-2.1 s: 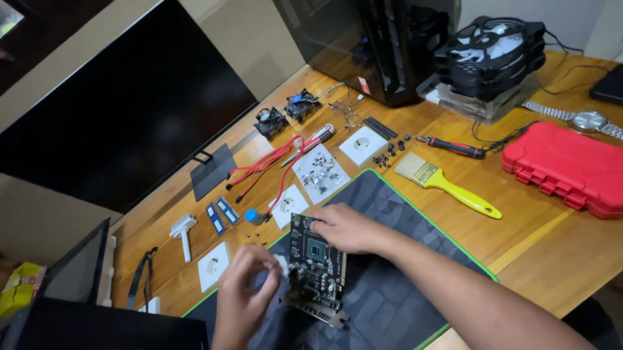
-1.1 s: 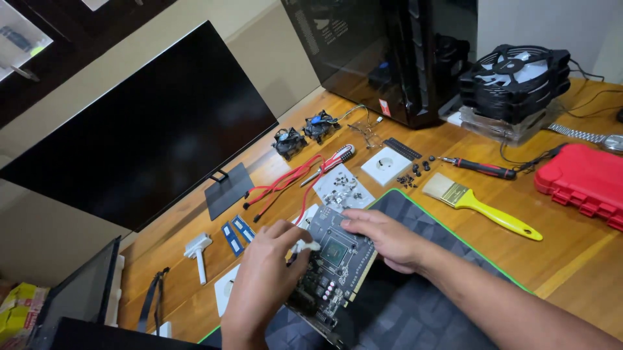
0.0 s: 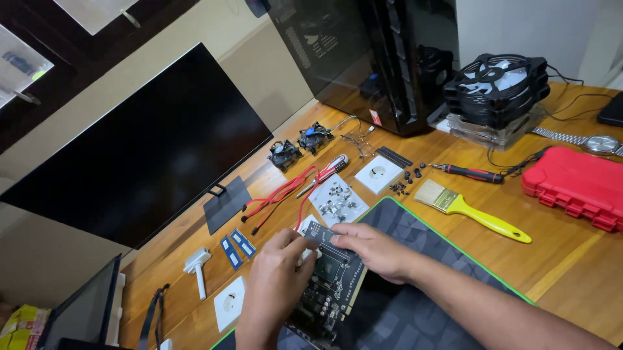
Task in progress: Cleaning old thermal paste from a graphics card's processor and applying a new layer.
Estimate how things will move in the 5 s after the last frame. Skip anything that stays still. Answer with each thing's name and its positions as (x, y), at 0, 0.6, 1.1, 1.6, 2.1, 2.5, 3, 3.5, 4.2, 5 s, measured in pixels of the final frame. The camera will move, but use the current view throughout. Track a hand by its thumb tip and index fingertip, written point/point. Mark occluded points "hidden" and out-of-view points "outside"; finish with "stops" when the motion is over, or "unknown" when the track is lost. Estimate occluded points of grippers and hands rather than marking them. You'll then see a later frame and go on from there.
bare graphics card: (325, 282) (324, 288) (323, 290) (325, 280) (324, 277) (324, 278) (327, 279) (327, 272) (327, 266) (340, 278)
folded white tissue: (310, 254) (309, 249) (308, 248) (309, 248) (293, 251) (299, 253) (319, 247) (302, 246) (294, 252) (338, 254)
left hand: (313, 254)/(316, 251) (318, 248)/(313, 244) (314, 248)/(313, 243) (311, 251)/(313, 243) (297, 254)/(298, 249) (306, 255)/(307, 248) (323, 248)/(322, 242) (305, 250)/(308, 241) (297, 255)/(297, 251) (335, 253)/(339, 248)
right hand: (335, 239)/(331, 228) (328, 249)/(318, 252) (328, 250)/(321, 257) (335, 239)/(332, 227) (336, 236)/(333, 225) (335, 238)/(329, 228) (337, 238)/(333, 226) (339, 230)/(337, 217) (343, 226)/(341, 214) (340, 235)/(336, 223)

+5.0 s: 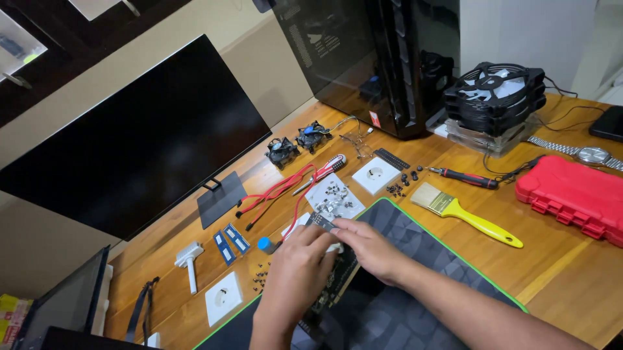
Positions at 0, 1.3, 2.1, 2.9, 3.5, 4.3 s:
bare graphics card: (333, 274) (329, 240) (330, 250) (329, 265) (331, 247) (333, 239)
folded white tissue: (334, 249) (281, 241) (307, 245) (310, 241) (312, 251) (327, 263)
left hand: (331, 248)/(335, 243) (280, 246)/(280, 239) (303, 246)/(306, 248) (305, 245)/(308, 243) (303, 255)/(305, 262) (317, 264)/(322, 266)
right hand: (335, 231)/(331, 220) (352, 210)/(352, 197) (345, 217)/(345, 205) (337, 229)/(335, 218) (345, 216)/(347, 203) (344, 217)/(347, 204)

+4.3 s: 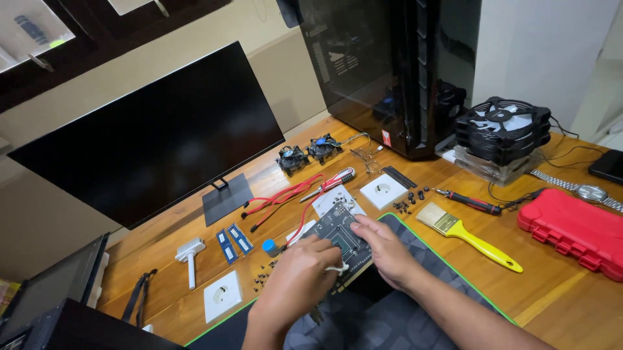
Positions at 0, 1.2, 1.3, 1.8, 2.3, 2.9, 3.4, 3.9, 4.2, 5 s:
bare graphics card: (341, 248) (335, 237) (336, 235) (338, 235) (345, 276) (321, 278) (325, 271) (326, 270) (325, 267) (326, 264)
folded white tissue: (338, 268) (359, 266) (353, 268) (358, 267) (352, 256) (303, 233) (307, 242) (315, 244) (308, 242) (294, 243)
left hand: (327, 268)/(333, 271) (352, 265)/(344, 272) (345, 265)/(340, 273) (350, 262)/(343, 271) (342, 255)/(344, 256) (305, 235)/(304, 232) (306, 248)/(307, 246) (318, 249)/(313, 249) (305, 250)/(304, 248) (294, 246)/(296, 244)
right hand: (354, 227)/(356, 216) (351, 232)/(348, 220) (355, 227)/(354, 216) (353, 231)/(350, 219) (350, 240)/(343, 230) (342, 245)/(337, 235) (350, 236)/(343, 226) (350, 235)/(345, 225) stops

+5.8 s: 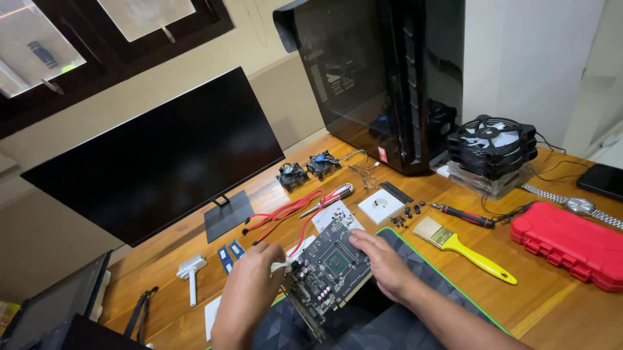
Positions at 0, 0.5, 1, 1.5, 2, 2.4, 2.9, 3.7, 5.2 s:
folded white tissue: (280, 265) (300, 267) (294, 271) (295, 255) (310, 261) (313, 269) (311, 279) (321, 267) (315, 274)
left hand: (277, 270)/(281, 265) (295, 272)/(295, 273) (285, 279)/(286, 277) (292, 263)/(289, 262) (308, 263)/(308, 263) (317, 275)/(316, 273) (305, 281)/(308, 289) (313, 274)/(322, 264) (310, 265)/(306, 269)

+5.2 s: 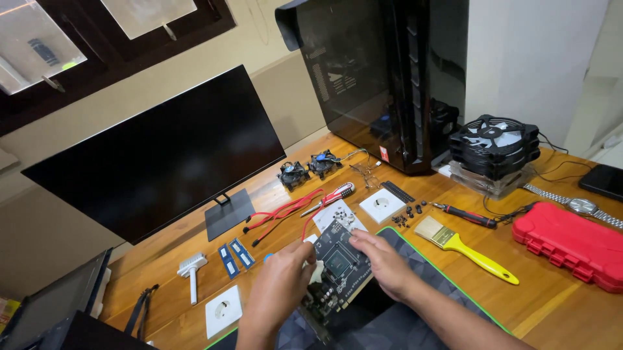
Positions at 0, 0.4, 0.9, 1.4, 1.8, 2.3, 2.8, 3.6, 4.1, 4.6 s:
bare graphics card: (333, 274) (330, 279) (327, 287) (326, 286) (331, 305) (335, 327) (339, 339) outside stops
folded white tissue: (316, 272) (319, 266) (319, 251) (310, 248) (292, 245) (292, 258) (298, 295) (312, 295) (317, 309) (314, 309)
left hand: (311, 264)/(308, 268) (315, 257)/(310, 264) (312, 253)/(318, 253) (302, 258)/(308, 256) (282, 252)/(287, 254) (287, 259)/(289, 261) (298, 293)/(298, 279) (308, 304)/(301, 298) (315, 311)/(306, 290) (312, 306)/(309, 292)
right hand: (354, 241)/(351, 231) (352, 243)/(348, 234) (347, 251)/(342, 242) (349, 250)/(343, 242) (347, 264)/(344, 261) (357, 288)/(365, 287) (363, 306)/(361, 295) (360, 299)/(363, 295) (316, 311)/(311, 297) (319, 314)/(307, 312)

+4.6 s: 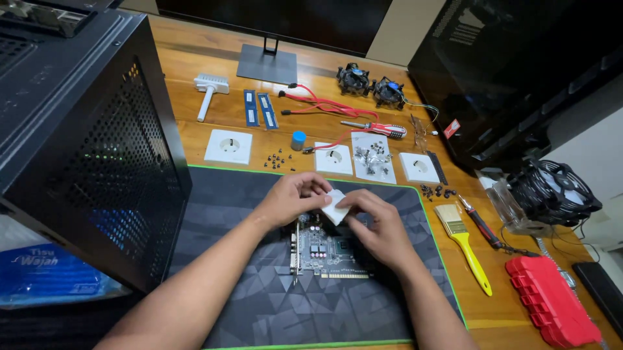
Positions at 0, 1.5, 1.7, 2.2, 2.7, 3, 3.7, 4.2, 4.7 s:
folded white tissue: (336, 206) (340, 212) (337, 208) (343, 209) (347, 203) (349, 206) (334, 220) (330, 219) (328, 218)
left hand: (329, 202)/(332, 189) (335, 209)/(334, 202) (335, 207)/(333, 200) (336, 209)/(336, 202) (337, 201)/(332, 199) (328, 189)/(327, 197) (320, 192)/(323, 206) stops
right hand: (345, 213)/(338, 205) (340, 209)/(334, 204) (334, 214)/(332, 200) (338, 210)/(335, 209) (342, 206)/(340, 198) (345, 208)/(342, 201) (334, 223)/(331, 219) (328, 222)/(326, 218) (327, 222)/(325, 217)

